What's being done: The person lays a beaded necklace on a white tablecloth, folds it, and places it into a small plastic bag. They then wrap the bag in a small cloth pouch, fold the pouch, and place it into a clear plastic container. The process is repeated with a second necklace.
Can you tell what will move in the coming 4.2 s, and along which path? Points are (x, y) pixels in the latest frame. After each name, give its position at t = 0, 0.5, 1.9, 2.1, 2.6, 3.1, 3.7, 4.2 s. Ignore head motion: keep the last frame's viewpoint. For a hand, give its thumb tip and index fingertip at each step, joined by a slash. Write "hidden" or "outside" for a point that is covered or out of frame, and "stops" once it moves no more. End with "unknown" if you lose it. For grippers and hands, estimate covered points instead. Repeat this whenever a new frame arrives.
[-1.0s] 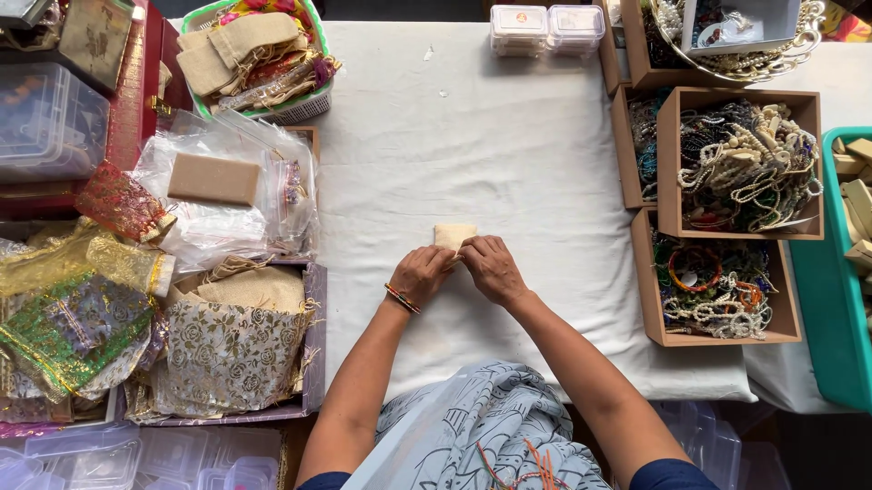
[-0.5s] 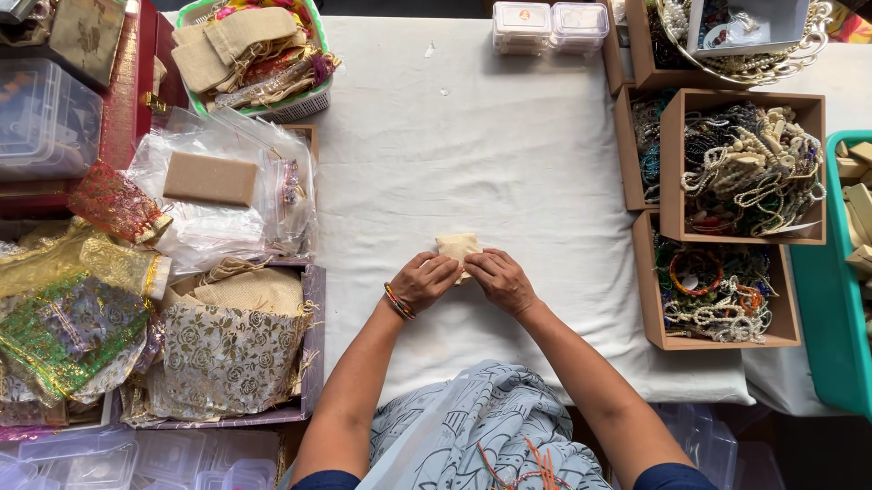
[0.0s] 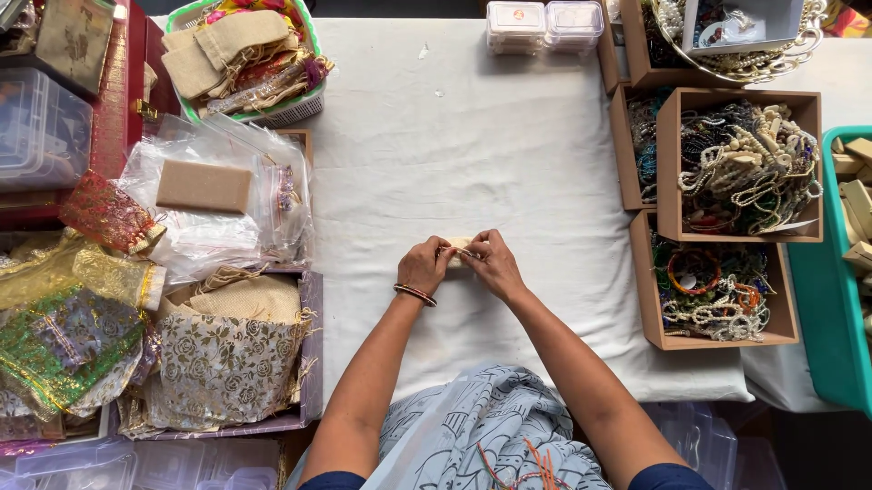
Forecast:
small beige cloth pouch: (459, 250) (456, 249) (477, 259) (475, 261) (470, 261) (480, 263) (456, 250) (455, 255)
clear plastic container: (75, 453) (75, 453) (76, 434) (75, 432) (102, 428) (428, 238) (452, 240) (455, 242)
left hand: (454, 248)/(446, 247) (448, 253)/(438, 250) (152, 411)/(74, 438) (111, 424)/(99, 438) (115, 415)/(48, 439) (424, 267)/(439, 250) (448, 271)/(443, 253) (452, 265)/(445, 249)
right hand: (461, 254)/(465, 251) (457, 259)/(468, 234) (479, 253)/(477, 241) (478, 255)/(475, 243) (475, 254)/(472, 243) (484, 262)/(483, 243) (458, 259)/(453, 242) (465, 260)/(458, 247)

